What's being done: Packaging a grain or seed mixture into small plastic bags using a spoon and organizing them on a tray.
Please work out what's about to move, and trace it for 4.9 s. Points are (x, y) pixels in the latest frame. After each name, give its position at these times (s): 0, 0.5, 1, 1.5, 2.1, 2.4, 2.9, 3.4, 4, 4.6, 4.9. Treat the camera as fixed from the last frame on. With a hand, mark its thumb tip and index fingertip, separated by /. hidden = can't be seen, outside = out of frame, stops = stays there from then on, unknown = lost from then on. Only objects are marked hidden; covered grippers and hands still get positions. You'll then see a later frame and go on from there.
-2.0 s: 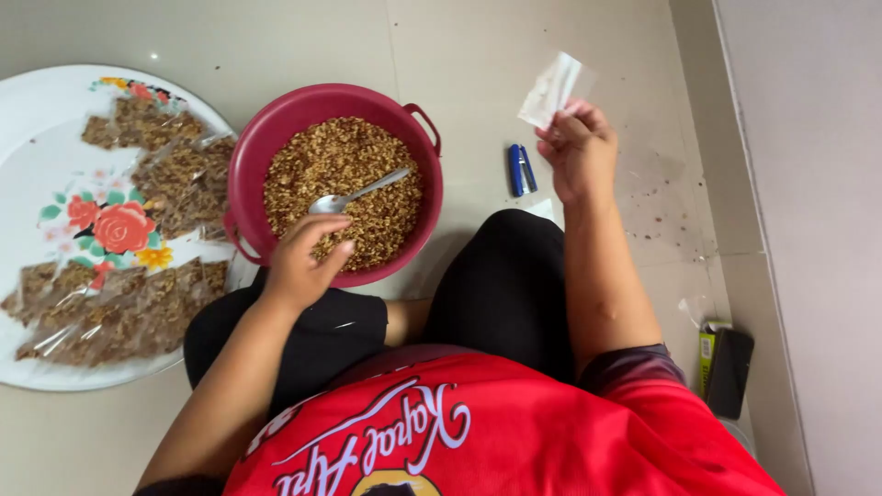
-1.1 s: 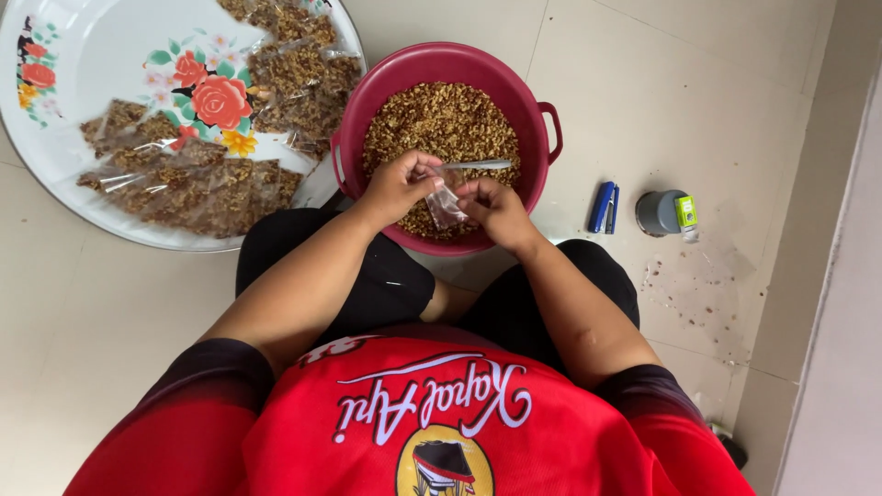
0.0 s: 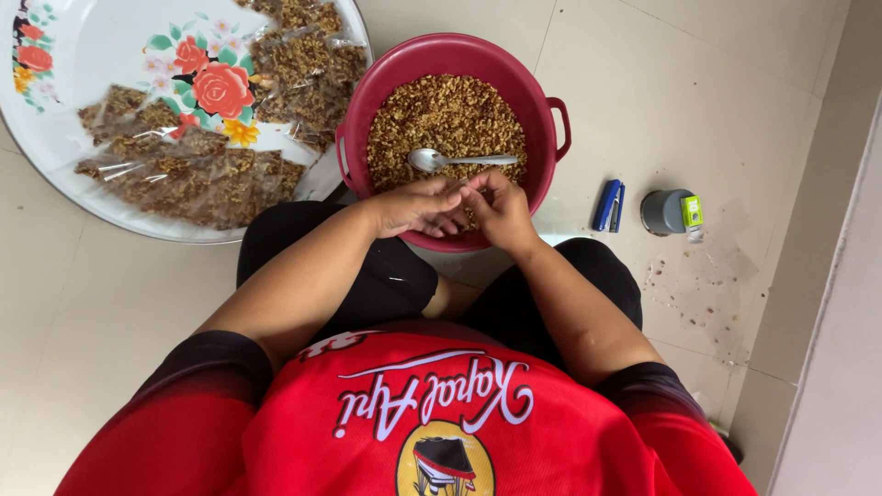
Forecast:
metal spoon: (462, 161) (462, 161) (462, 161) (468, 161) (486, 152) (503, 133) (490, 161) (504, 170) (514, 157) (569, 150) (587, 112)
small clear plastic bag: (462, 207) (446, 204) (443, 195) (430, 174) (409, 146) (413, 151) (413, 151) (415, 153) (406, 154) (411, 168) (412, 178)
left hand: (463, 194)/(466, 195) (464, 225)/(469, 195) (456, 211)/(464, 169) (441, 192)/(442, 159) (429, 162)/(415, 131) (433, 169)/(422, 139) (431, 170)/(420, 138) (434, 170)/(423, 139) (428, 168)/(414, 138) (433, 186)/(422, 152) (431, 196)/(423, 159)
right hand: (462, 190)/(468, 189) (452, 207)/(458, 229) (454, 200)/(453, 195) (491, 166)/(494, 153) (516, 141)/(523, 142) (544, 131)/(538, 128) (522, 142)/(516, 143) (540, 145)/(533, 146) (559, 128)/(546, 132) (627, 127)/(609, 127) (654, 78)/(635, 83)

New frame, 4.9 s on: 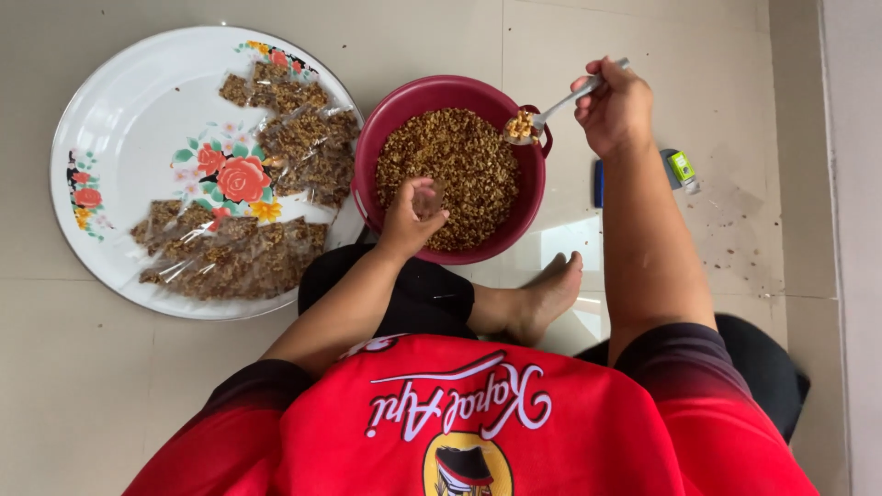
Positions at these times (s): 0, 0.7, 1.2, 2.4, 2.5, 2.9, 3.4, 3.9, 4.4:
metal spoon: (560, 105) (528, 161) (512, 172) (486, 184) (485, 188) (514, 162) (519, 157) (500, 168) (524, 148)
small clear plastic bag: (426, 203) (435, 204) (445, 205) (435, 192) (435, 193) (440, 199) (445, 200) (444, 200) (437, 193)
right hand: (608, 61)/(593, 71) (583, 140)/(569, 144) (558, 145)/(548, 150) (512, 161)/(503, 167) (509, 162)/(501, 169) (552, 140)/(543, 143) (564, 138)/(549, 140) (535, 157)/(520, 159) (571, 145)/(554, 143)

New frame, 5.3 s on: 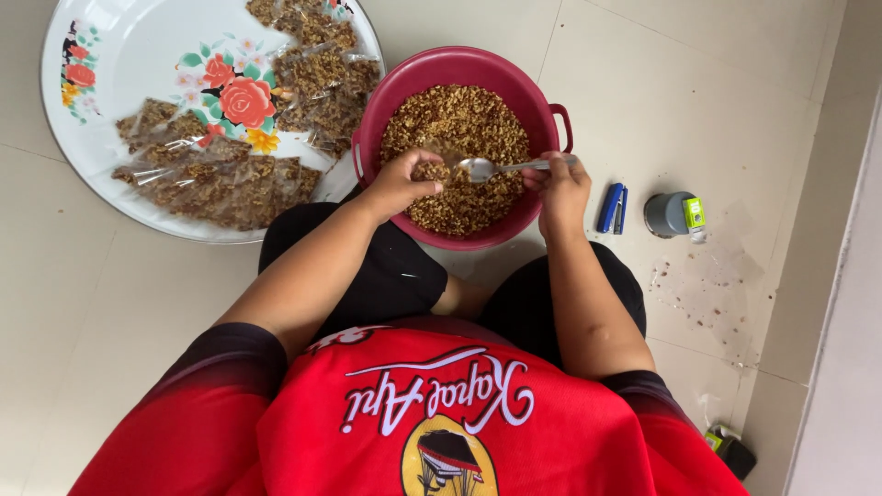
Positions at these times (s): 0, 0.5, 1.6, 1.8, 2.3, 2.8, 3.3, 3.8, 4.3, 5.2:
metal spoon: (513, 167) (521, 145) (488, 162) stops
small clear plastic bag: (434, 171) (434, 172) (445, 207) (443, 211) (451, 200) (451, 195) (455, 199) (456, 200) (458, 202) (446, 205)
left hand: (442, 187)/(441, 161) (444, 189)/(440, 165) (446, 196)/(442, 203) (444, 196)/(437, 205) (446, 189)/(446, 193) (460, 204)/(461, 185) (460, 210)/(463, 192) (465, 202)/(438, 208) (466, 212)/(461, 201) (459, 199)/(459, 192)
right hand: (557, 156)/(544, 156) (572, 159)/(559, 151) (451, 206)/(455, 201) (451, 207)/(452, 205) (466, 180)/(465, 181) (459, 191)/(459, 181) (466, 188)/(463, 181) (464, 190)/(462, 183) (467, 189)/(466, 188) (456, 206)/(455, 204)

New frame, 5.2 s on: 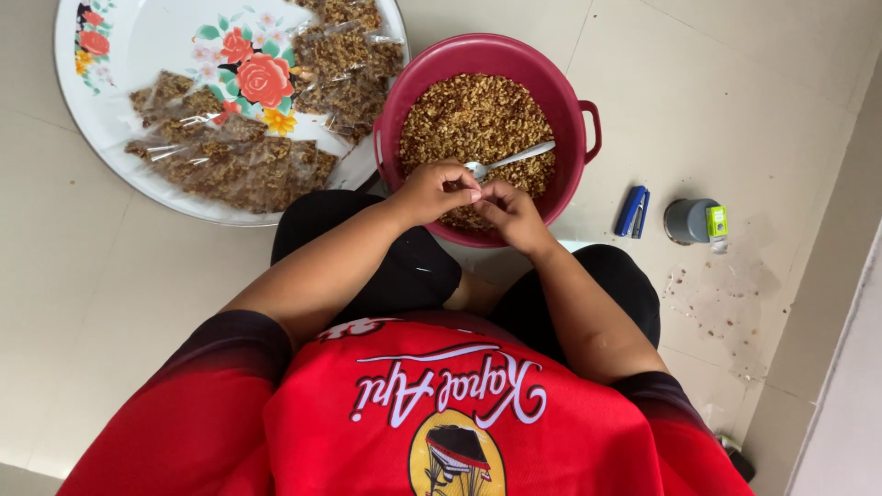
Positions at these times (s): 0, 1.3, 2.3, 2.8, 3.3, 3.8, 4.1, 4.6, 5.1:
small clear plastic bag: (469, 203) (266, 160) (258, 143) stops
small clear plastic bag: hidden hidden hidden (607, 177) (492, 167) (486, 173) (491, 176) (480, 195) (481, 210)
left hand: (481, 196)/(481, 188) (267, 159)/(280, 131) (505, 212)/(519, 210) (488, 182)/(493, 165) (473, 165)/(481, 162) (483, 177)/(475, 169) (478, 172)/(474, 169) (484, 184)/(484, 181) (485, 207)/(497, 197)
right hand: (476, 202)/(475, 200) (651, 246)/(660, 249) (678, 282)/(688, 275) (615, 183)/(617, 179) (502, 177)/(510, 182) (491, 181)/(496, 187) (533, 170)/(492, 175) (489, 182)/(489, 178) (486, 198)/(490, 200)

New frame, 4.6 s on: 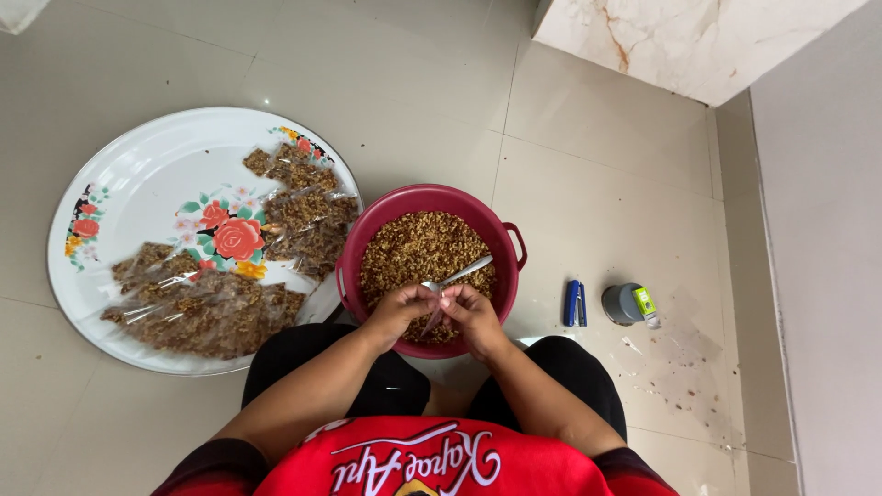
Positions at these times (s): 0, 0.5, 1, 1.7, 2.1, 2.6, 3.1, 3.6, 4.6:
metal spoon: (458, 274) (458, 274) (458, 274) (451, 285) (465, 272) (444, 256) (479, 254) (452, 267) (447, 285)
small clear plastic bag: (436, 311) (438, 325) (430, 315) (395, 280) (381, 268) (391, 273) (397, 277) (400, 280) (406, 272)
left hand: (437, 302)/(437, 299) (441, 322)/(451, 311) (443, 336)/(438, 313) (414, 295)/(402, 274) (406, 273)/(384, 258) (412, 286)/(395, 265) (412, 294)/(402, 266) (415, 298)/(403, 268) (414, 294)/(400, 260)
right hand: (441, 299)/(441, 295) (440, 313)/(444, 315) (427, 320)/(427, 316) (482, 272)/(481, 266) (477, 264)/(485, 263) (473, 252)/(465, 249) (512, 247)/(510, 245) (478, 263)/(478, 259) (464, 269)/(462, 270)

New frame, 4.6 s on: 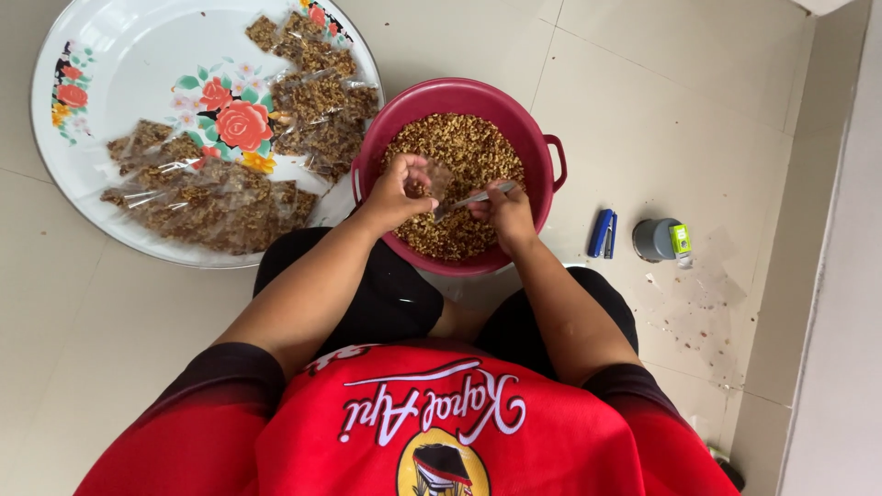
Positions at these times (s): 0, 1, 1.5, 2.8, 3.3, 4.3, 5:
metal spoon: (471, 200) (508, 174) (490, 178) (479, 198) stops
small clear plastic bag: (429, 180) (433, 195) (437, 196) (439, 212) (435, 221) (446, 223) (445, 222)
left hand: (436, 206)/(423, 166) (439, 221)/(436, 177) (446, 224)/(437, 185) (434, 209)/(435, 209) (432, 205)/(429, 211) (456, 234)/(455, 207) (456, 216)/(456, 208)
right hand: (492, 184)/(489, 185) (557, 162)/(551, 162) (525, 180)/(520, 176) (444, 214)/(447, 217) (447, 213)/(444, 220) (458, 207)/(458, 205) (448, 230)/(455, 209)

